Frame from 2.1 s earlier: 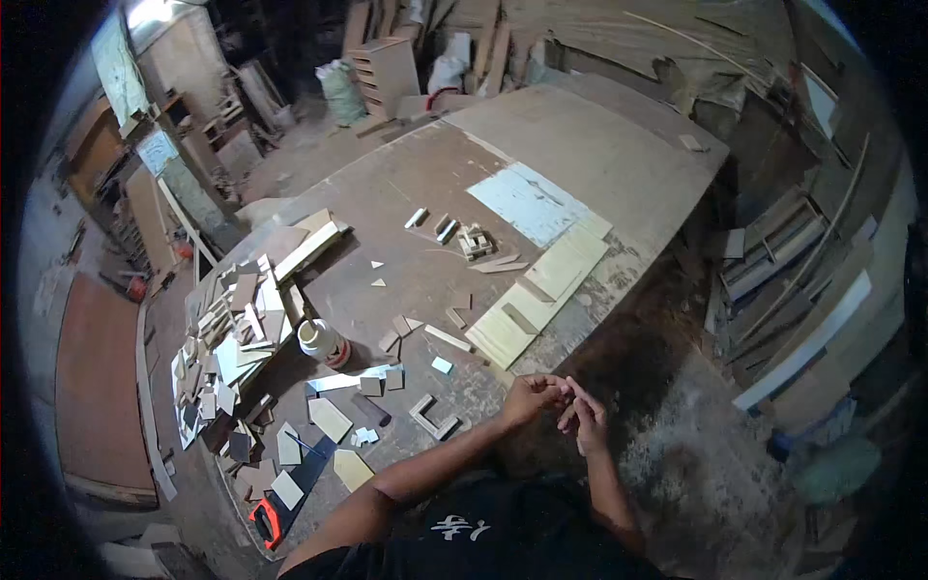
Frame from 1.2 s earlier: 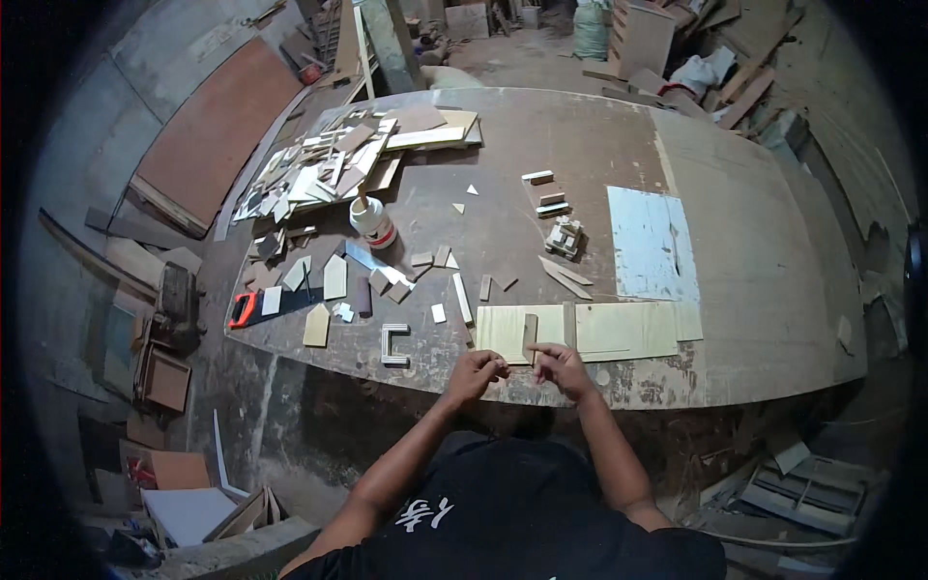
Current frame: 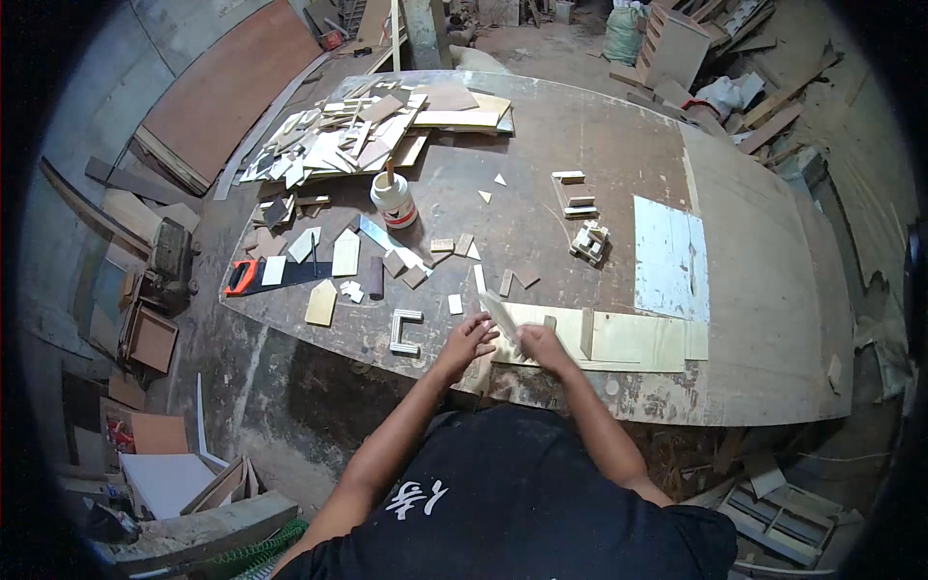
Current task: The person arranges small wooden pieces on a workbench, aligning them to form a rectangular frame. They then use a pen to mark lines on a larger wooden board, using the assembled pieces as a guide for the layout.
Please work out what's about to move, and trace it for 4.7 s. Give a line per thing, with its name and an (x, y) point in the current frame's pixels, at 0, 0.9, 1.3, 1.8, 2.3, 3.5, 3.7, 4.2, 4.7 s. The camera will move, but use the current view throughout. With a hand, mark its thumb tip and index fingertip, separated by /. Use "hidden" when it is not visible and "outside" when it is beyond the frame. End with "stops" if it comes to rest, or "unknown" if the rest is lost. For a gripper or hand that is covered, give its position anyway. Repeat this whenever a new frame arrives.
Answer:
thin wooden strip with angled ends: (500, 322) (490, 336) (493, 332) (487, 327) (492, 329) (550, 323) (549, 324) (531, 329) (504, 320)
thin wooden strip with angled ends: (503, 318) (492, 336) (496, 332) (507, 322) (496, 328) (555, 324) (556, 324) (538, 330) (510, 320)
left hand: (486, 323)/(490, 317) (485, 334)/(495, 323) (481, 321)/(491, 307) (482, 320)/(491, 303) (487, 325)/(497, 305) (545, 299)/(539, 287) (539, 297)/(532, 292) (512, 297)/(516, 299) (510, 315)/(516, 319)
right hand: (517, 333)/(512, 342) (488, 357)/(496, 343) (492, 351)/(497, 336) (512, 344)/(516, 331) (500, 352)/(506, 340) (556, 361)/(563, 331) (560, 364)/(568, 338) (549, 358)/(546, 334) (509, 328)/(506, 308)

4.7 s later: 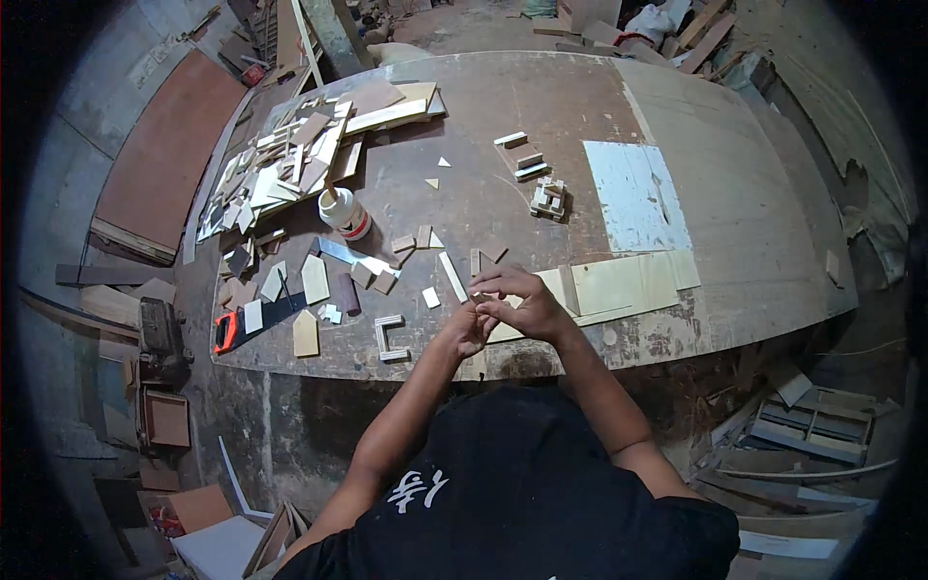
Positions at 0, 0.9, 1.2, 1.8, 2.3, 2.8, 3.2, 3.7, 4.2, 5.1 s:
thin wooden strip with angled ends: (480, 302) (510, 299) (507, 303) (504, 308) (495, 305) (497, 308) (496, 324) (501, 325) (508, 326) (500, 319)
thin wooden strip with angled ends: (484, 300) (514, 298) (511, 304) (508, 308) (499, 305) (499, 308) (499, 324) (504, 326) (511, 326) (534, 306)
left hand: (487, 294)/(494, 296) (493, 340)/(492, 331) (497, 350)/(497, 343) (494, 355)/(491, 358) (484, 351)/(483, 357) (484, 351)/(483, 357) (487, 362)/(478, 367) (492, 364)/(481, 364) (506, 366)/(499, 364) (509, 330)/(503, 326)
right hand: (484, 309)/(474, 290) (531, 264)/(522, 267) (511, 280)/(526, 253) (523, 269)/(518, 262) (509, 278)/(506, 257) (508, 278)/(510, 262) (505, 294)/(508, 276) (508, 301)/(511, 279) (514, 301)/(516, 282) (514, 293)/(514, 292)

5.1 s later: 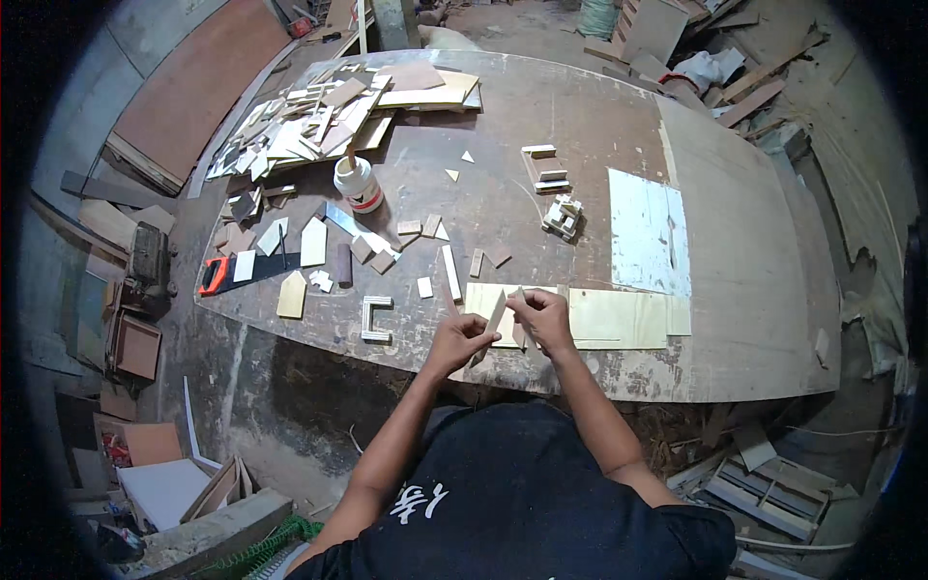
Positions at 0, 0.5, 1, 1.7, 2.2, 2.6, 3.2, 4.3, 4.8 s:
thin wooden strip with angled ends: (490, 325) (465, 316) (452, 318) (439, 338) (445, 334) (452, 340) (491, 345) (486, 346) (457, 343)
thin wooden strip with angled ends: (526, 319) (504, 316) (492, 323) (480, 332) (490, 330) (493, 327) (535, 334) (512, 318) (485, 314)
left hand: (496, 337)/(491, 331) (463, 320)/(465, 320) (450, 325)/(451, 320) (446, 306)/(450, 301) (455, 299)/(458, 292) (463, 298)/(462, 288) (505, 302)/(506, 294) (482, 301)/(482, 299) (454, 295)/(456, 290)
right hand: (509, 301)/(510, 301) (484, 297)/(482, 289) (473, 296)/(473, 301) (457, 309)/(459, 317) (462, 307)/(463, 310) (469, 307)/(468, 310) (509, 311)/(511, 294) (510, 314)/(503, 306) (481, 312)/(475, 302)

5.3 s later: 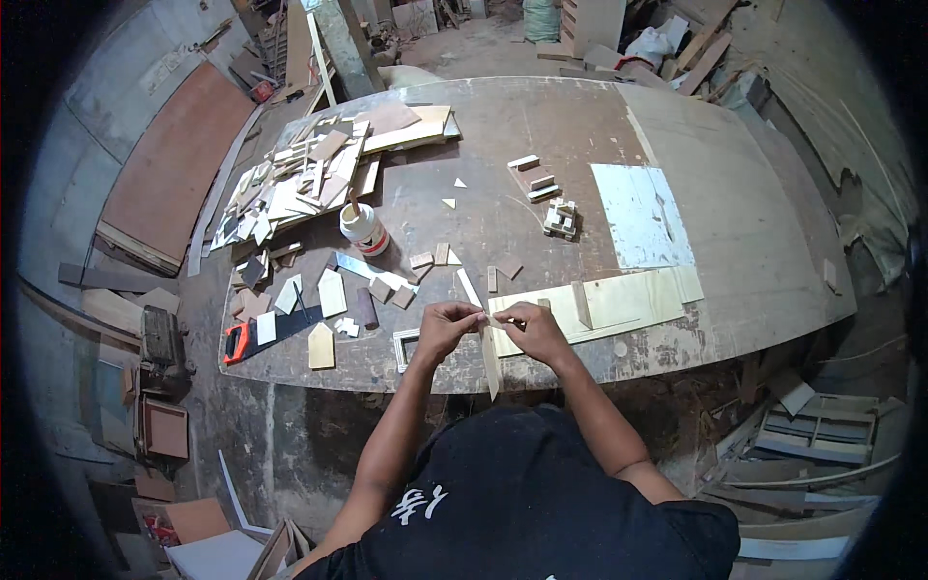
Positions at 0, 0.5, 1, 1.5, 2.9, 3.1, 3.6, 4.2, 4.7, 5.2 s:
thin wooden strip with angled ends: (490, 360) (480, 347) (514, 342) (548, 355) (561, 377) stops
thin wooden strip with angled ends: (512, 323) (506, 312) (526, 315) (546, 321) (559, 337) (561, 336) (561, 325) (560, 317) (565, 312) (569, 314)
left hand: (480, 314)/(481, 312) (463, 304)/(463, 304) (515, 314)/(505, 304) (525, 323)/(510, 313) (550, 348)/(553, 345) (553, 350)/(560, 348) (557, 346)/(565, 344) (555, 338)/(563, 333) (557, 338)/(566, 335) (559, 341)/(568, 339)
right hand: (505, 325)/(498, 317) (533, 333)/(538, 302) (521, 335)/(532, 309) (542, 344)/(557, 304) (561, 351)/(561, 335) (561, 345)/(562, 328) (564, 329)/(561, 311) (562, 321)/(560, 304) (566, 312)/(566, 298) (569, 316)/(570, 301)

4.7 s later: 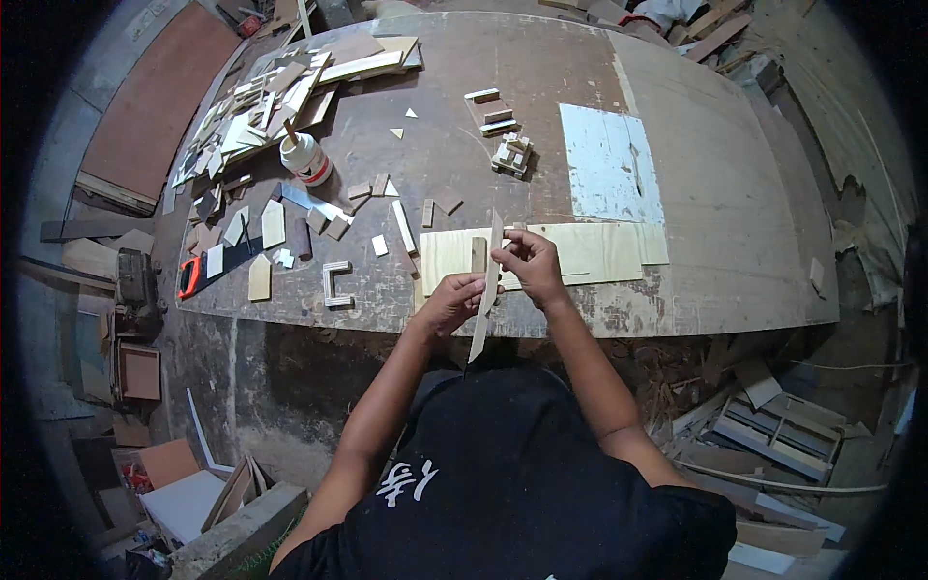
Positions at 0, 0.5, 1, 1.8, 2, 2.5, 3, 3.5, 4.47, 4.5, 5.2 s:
thin wooden strip with angled ends: (480, 325) (487, 325) (484, 322) (453, 340) (442, 341) (385, 278) (355, 266) (338, 261) (312, 262) (311, 263) (322, 271)
thin wooden strip with angled ends: (494, 254) (500, 257) (493, 253) (461, 291) (458, 296) (406, 290) (420, 249) (382, 259) (368, 277) (370, 276) (348, 264)
left hand: (482, 281)/(497, 280) (487, 285)/(500, 284) (481, 280)/(496, 276) (453, 314)/(464, 316) (433, 308)/(443, 310) (369, 266)/(384, 262) (330, 246)/(345, 243) (323, 247)/(328, 249) (304, 250)/(311, 250) (301, 250)/(310, 249) (312, 255)/(316, 255)
right hand: (495, 254)/(498, 238) (500, 259)/(505, 243) (492, 256)/(496, 240) (459, 293)/(462, 286) (457, 289)/(462, 277) (431, 265)/(433, 262) (438, 239)/(442, 243) (391, 251)/(396, 253) (386, 261)/(390, 267) (388, 260)/(392, 266) (363, 242)/(367, 252)

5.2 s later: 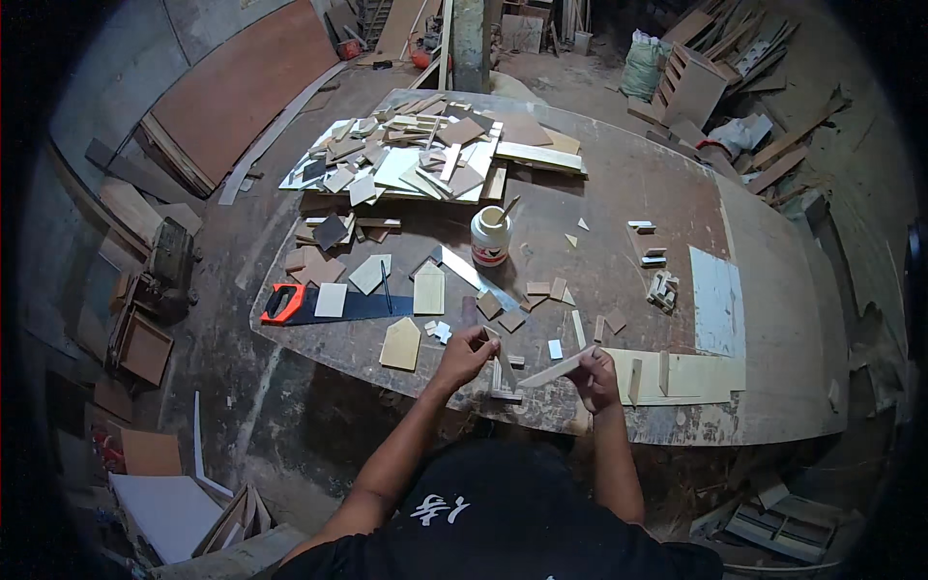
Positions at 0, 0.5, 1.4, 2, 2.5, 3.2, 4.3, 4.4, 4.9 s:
thin wooden strip with angled ends: (503, 362) (513, 363) (521, 392) (513, 393) (514, 386) (502, 383) (501, 393) (505, 396) (509, 399)
thin wooden strip with angled ends: (557, 368) (572, 369) (571, 352) (579, 339) (578, 333) (548, 354) (538, 368) stops
left hand: (497, 344)/(496, 344) (498, 338)/(498, 342) (533, 356)/(544, 359) (527, 364)/(539, 367) (525, 353)/(543, 357) (512, 349)/(518, 351) (510, 356)/(508, 342) (511, 357)/(508, 343) (517, 362)/(517, 347)
right hand: (584, 354)/(579, 362) (596, 365)/(594, 364) (587, 344)/(587, 343) (597, 325)/(599, 319) (600, 329)/(604, 324) (571, 362)/(579, 366) (555, 380)/(566, 386) (554, 381)/(565, 387) (560, 385)/(571, 390)

